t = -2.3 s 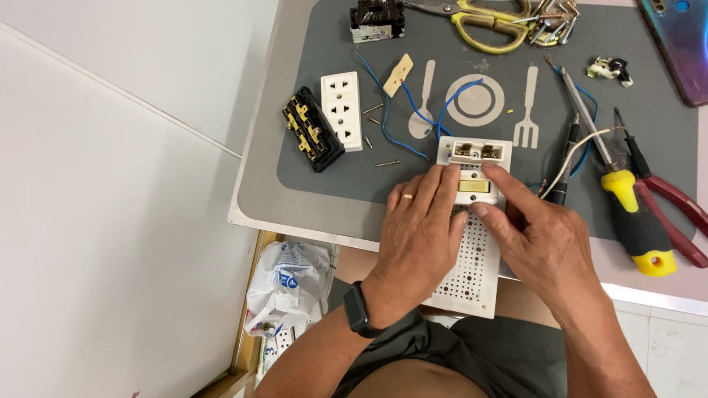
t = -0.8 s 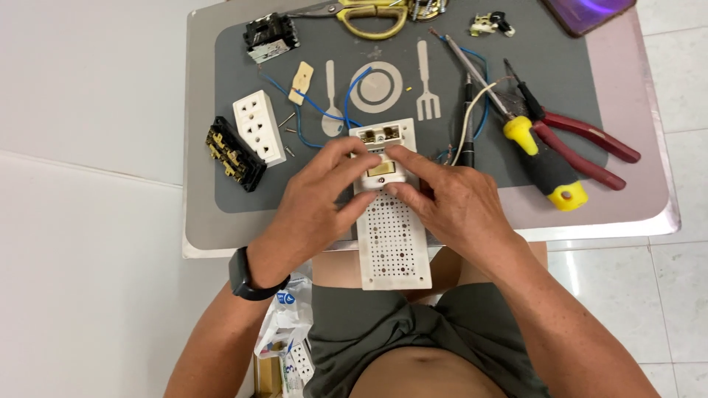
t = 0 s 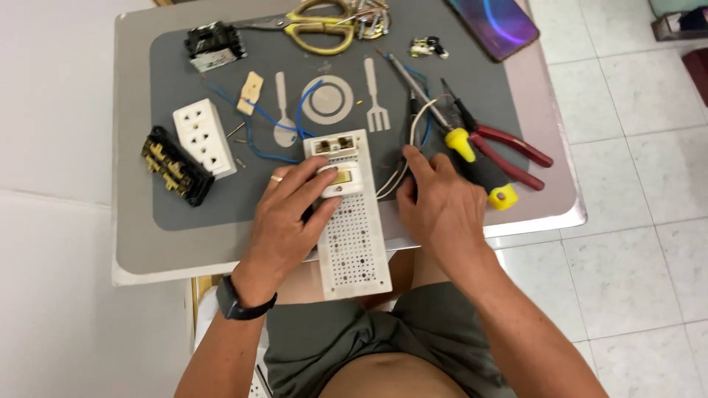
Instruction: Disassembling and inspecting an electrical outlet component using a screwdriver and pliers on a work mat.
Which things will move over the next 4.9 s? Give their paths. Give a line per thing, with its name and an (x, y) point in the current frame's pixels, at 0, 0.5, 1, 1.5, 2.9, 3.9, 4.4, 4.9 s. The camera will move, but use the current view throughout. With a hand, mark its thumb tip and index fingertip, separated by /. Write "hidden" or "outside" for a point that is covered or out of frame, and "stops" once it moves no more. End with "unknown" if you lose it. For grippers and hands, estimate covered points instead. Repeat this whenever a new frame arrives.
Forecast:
black screwdriver with blue handle: (412, 138) (481, 90) (384, 177) (373, 172) (351, 174) (357, 157) (354, 156) (351, 155)
right hand: (412, 183)/(407, 150) (489, 94)/(484, 74) (397, 165)/(394, 163) (386, 162)/(381, 165) (360, 173)/(357, 169) (370, 144)/(378, 140) (297, 152)/(351, 160) (356, 160)/(345, 129)

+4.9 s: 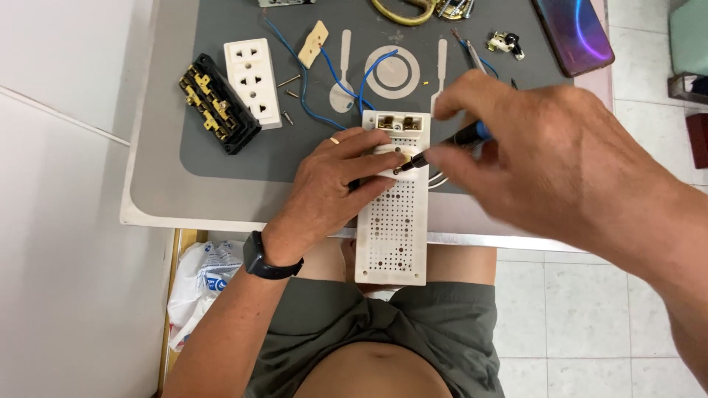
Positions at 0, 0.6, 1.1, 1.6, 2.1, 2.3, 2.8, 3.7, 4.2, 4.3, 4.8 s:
white perforated mounting board: (394, 198) (405, 198) (422, 187) (422, 189) (421, 189) (422, 189) (428, 189) (423, 182) (422, 181) (421, 182) (421, 188)
white switch with yellowish rocker: (399, 161) (402, 153) (420, 142) (423, 142) (421, 147) (422, 146) (431, 143) (426, 143) (423, 140) (421, 141) (421, 147)
black screwdriver with blue handle: (448, 145) (414, 143) (437, 137) (442, 130) (448, 134) (449, 129) (458, 117) (456, 144) (456, 158) (451, 158) (455, 147)
left hand: (389, 188)/(400, 161) (387, 178)/(395, 148) (404, 160)/(411, 132) (406, 161)/(414, 132) (406, 167)/(416, 141) (406, 167)/(416, 140) (415, 160)/(422, 130) (406, 163)/(420, 138) (404, 163)/(416, 137) (401, 164)/(415, 138) (401, 171)/(416, 142)
right hand: (452, 151)/(452, 115) (443, 108)/(464, 122) (468, 98)/(480, 110) (465, 89)/(468, 98) (466, 94)/(473, 97) (468, 91)/(476, 94) (468, 94)/(478, 105) (473, 111)/(476, 117) (462, 140)/(485, 129) (477, 144)/(482, 137) (455, 113)/(505, 104)

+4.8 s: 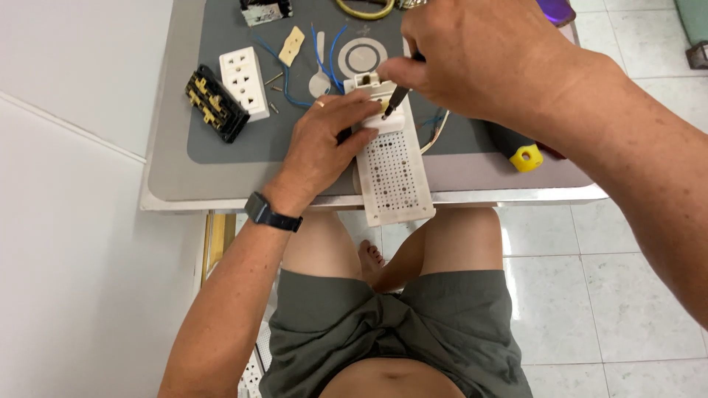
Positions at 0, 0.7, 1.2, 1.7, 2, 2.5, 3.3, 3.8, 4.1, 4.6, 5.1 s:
white perforated mounting board: (391, 149) (381, 129) (380, 128) (376, 120) stops
white switch with yellowish rocker: (383, 112) (375, 96) stops
black screwdriver with blue handle: (400, 93) (407, 76) (394, 89) (407, 81) (392, 83) (394, 89) (387, 90) (383, 91) (390, 91) (400, 91) (401, 86)
right hand: (391, 61)/(431, 47) (399, 83)/(417, 60) (401, 86)/(419, 80) (389, 82)/(430, 70) (387, 78)/(413, 79) (396, 95)/(402, 71) (392, 80)/(419, 81) (383, 91)/(399, 68) (371, 86)/(414, 69) (403, 83)/(436, 76) (414, 91)/(407, 68)

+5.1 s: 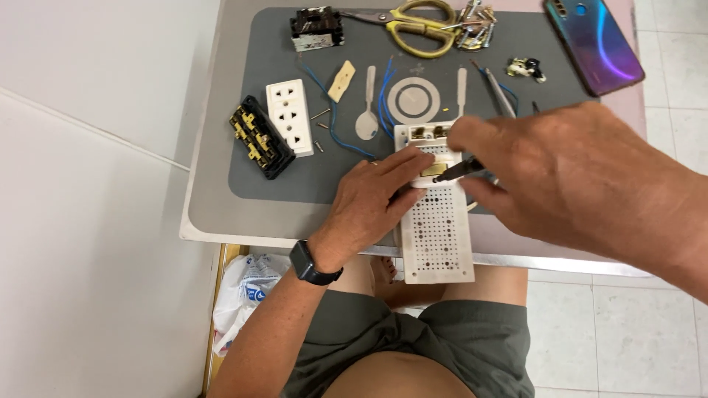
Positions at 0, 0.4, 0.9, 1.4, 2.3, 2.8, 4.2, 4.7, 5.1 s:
white perforated mounting board: (434, 203) (444, 210) (468, 220) (468, 220) (467, 222) (448, 213) (437, 207) stops
white switch with yellowish rocker: (434, 170) (440, 173) (463, 184) (463, 184) (465, 187) (444, 179) (436, 175) stops
black screwdriver with blue handle: (467, 167) (455, 174) (482, 176) (466, 183) (479, 182) (463, 179) (464, 171) (455, 176) (463, 174)
left hand: (414, 194)/(427, 159) (415, 198)/(424, 155) (329, 114)/(338, 112) (378, 123)/(397, 112) (441, 175)/(458, 163) (421, 199)/(437, 160) (421, 199)/(429, 161) stops
right hand: (480, 174)/(476, 150) (462, 169)/(490, 160) (479, 177)/(509, 168) (476, 167)/(506, 161) (482, 191)/(481, 157) (467, 172)/(482, 167) (454, 164)/(504, 162) (468, 170)/(485, 164) (457, 169)/(509, 173)

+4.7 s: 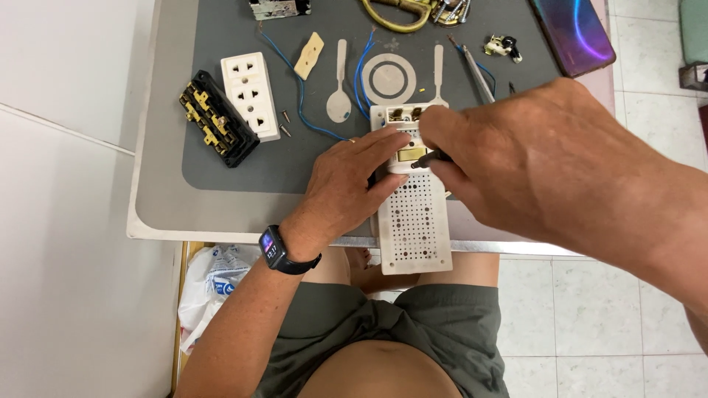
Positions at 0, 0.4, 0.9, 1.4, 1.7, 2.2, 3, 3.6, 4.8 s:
white perforated mounting board: (410, 190) (413, 191) (415, 193) (417, 194) (416, 194) (415, 193) (437, 199) (436, 201) (422, 197)
white switch with yellowish rocker: (412, 155) (413, 156) (417, 158) (419, 160) (417, 159) (416, 159) (430, 159) (438, 170) (426, 165)
black screwdriver with blue handle: (433, 157) (441, 155) (480, 131) (460, 134) (457, 131) (450, 123) (490, 215) (473, 225) (476, 199)
left hand: (397, 180)/(404, 138) (397, 180)/(405, 139) (399, 183)/(408, 142) (401, 185)/(411, 143) (400, 185)/(410, 143) (399, 185)/(407, 141) (418, 178)/(415, 129) (414, 180)/(432, 133) (404, 180)/(421, 138)
right hand: (446, 151)/(464, 144) (434, 150)/(488, 154) (485, 125)/(508, 123) (459, 133)/(486, 134) (479, 137)/(453, 104) (436, 114)/(488, 110) (507, 235)/(509, 212) (473, 245)/(484, 227) (467, 196)/(477, 204)

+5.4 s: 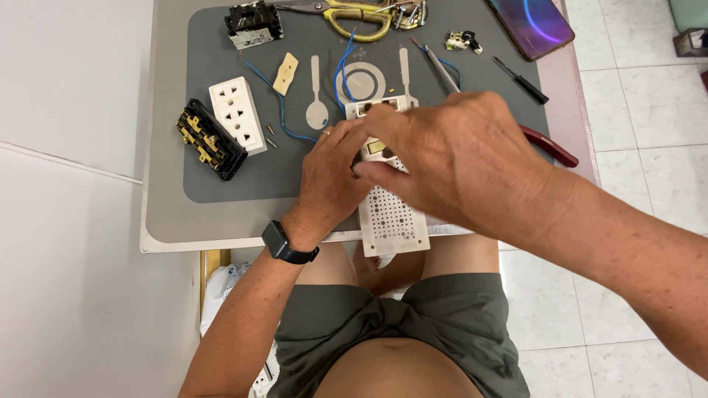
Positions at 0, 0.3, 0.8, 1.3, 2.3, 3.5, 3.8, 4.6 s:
white perforated mounting board: (386, 177) (387, 177) (385, 177) (385, 177) (385, 176) (404, 170) (404, 169) (398, 164)
white switch with yellowish rocker: (378, 146) (378, 145) (375, 146) (369, 150) (372, 132) (386, 124) stops
black screwdriver with blue handle: (391, 151) (393, 146) (387, 149) (406, 131) (451, 91) (404, 236) (396, 241) (387, 241)
left hand: (371, 169)/(377, 127) (383, 164)/(380, 124) (382, 167)/(376, 127) (374, 162)/(373, 129) (370, 153)/(366, 115) (376, 132)/(377, 102) (377, 143)/(385, 105) (376, 137)/(383, 107)
right hand: (364, 159)/(389, 132) (381, 138)/(398, 131) (379, 159)/(367, 130) (393, 152)/(356, 125) (442, 63)/(481, 100) (418, 242)/(413, 233) (415, 245)/(399, 243) (399, 248)/(400, 243)

